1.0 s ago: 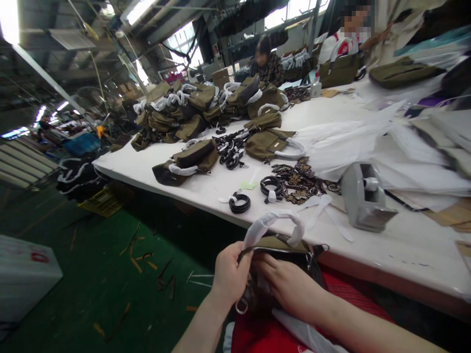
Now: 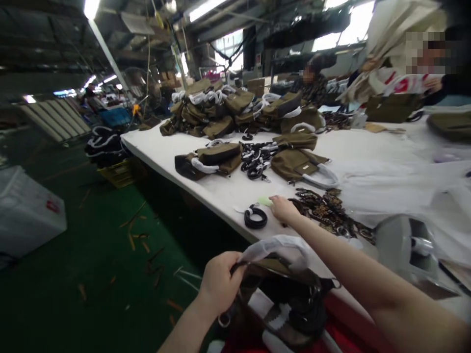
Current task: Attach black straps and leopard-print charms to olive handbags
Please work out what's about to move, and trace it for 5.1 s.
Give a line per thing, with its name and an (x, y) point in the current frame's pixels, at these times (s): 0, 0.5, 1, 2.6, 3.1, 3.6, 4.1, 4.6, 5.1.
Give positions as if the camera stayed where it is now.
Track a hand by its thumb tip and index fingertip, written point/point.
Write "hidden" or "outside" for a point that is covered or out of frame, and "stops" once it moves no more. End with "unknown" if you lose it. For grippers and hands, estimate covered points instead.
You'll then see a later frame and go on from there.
olive handbag with wrapped handles: (281, 299) (277, 306) (269, 294) hidden hidden (258, 307) (248, 308) (261, 296) (259, 288)
small light green tag: (265, 201) (265, 203) (277, 295) hidden hidden hidden hidden hidden hidden
right hand: (267, 208)/(269, 202) (268, 205)/(271, 205) (289, 299)/(280, 299) unknown

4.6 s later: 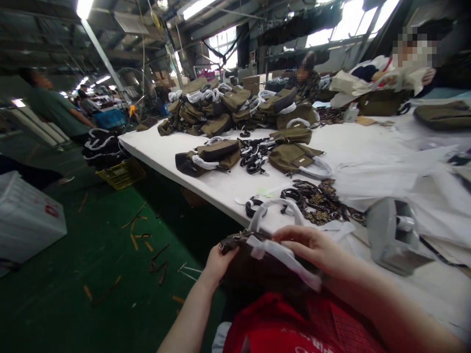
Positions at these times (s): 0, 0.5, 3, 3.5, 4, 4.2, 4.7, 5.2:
olive handbag with wrapped handles: (265, 267) (262, 264) hidden hidden hidden (315, 268) (299, 274) (299, 274)
leopard-print charm with ring: hidden hidden hidden (344, 208) (357, 195) (385, 211) (327, 279) (318, 278)
right hand: (278, 245)/(270, 244) (285, 265)/(276, 258) (414, 265)/(404, 270) (352, 214)/(347, 212) (362, 190)/(351, 192) (389, 211)/(369, 210) (338, 258)/(313, 255) (321, 279)/(307, 265)

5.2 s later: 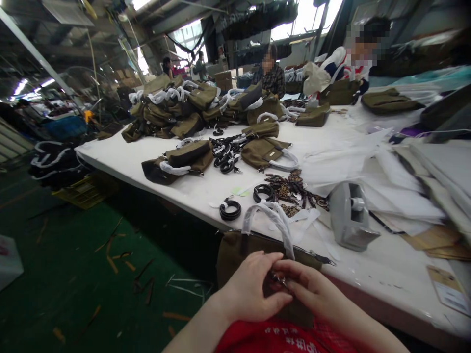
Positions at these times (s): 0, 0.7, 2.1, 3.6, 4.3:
leopard-print charm with ring: (278, 280) (277, 270) (288, 278) (291, 260) (304, 260)
left hand: (285, 295)/(283, 258) (273, 266)/(276, 266) (284, 277)/(286, 283) (295, 243)/(298, 253) (292, 243)/(290, 252)
right hand: (282, 280)/(270, 266) (285, 274)/(284, 281) (294, 275)/(294, 291) (287, 257)/(291, 263) (311, 255)/(309, 262)

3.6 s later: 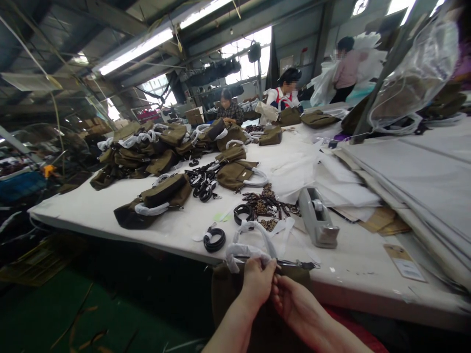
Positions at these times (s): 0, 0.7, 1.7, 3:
olive handbag with wrapped handles: (254, 294) (258, 301) (256, 302) (263, 303)
left hand: (274, 258)/(279, 268) (271, 259)/(273, 269) (271, 263)/(274, 272) (264, 349)/(264, 349)
right hand: (271, 276)/(275, 281) (285, 267)/(286, 275) (271, 280)/(273, 281) (278, 272)/(276, 249)

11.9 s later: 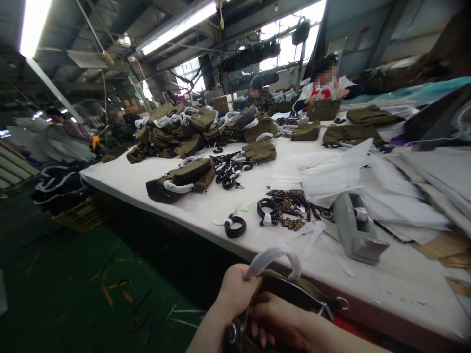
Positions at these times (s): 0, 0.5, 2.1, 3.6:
olive handbag with wrapped handles: (283, 314) (274, 317) (245, 275) (250, 283)
left hand: (264, 277)/(260, 288) (256, 274)/(253, 284) (234, 282)/(239, 277) (234, 288)/(239, 288)
right hand: (249, 320)/(246, 335) (267, 287)/(262, 295) (266, 235)/(265, 243) (248, 210)/(257, 217)

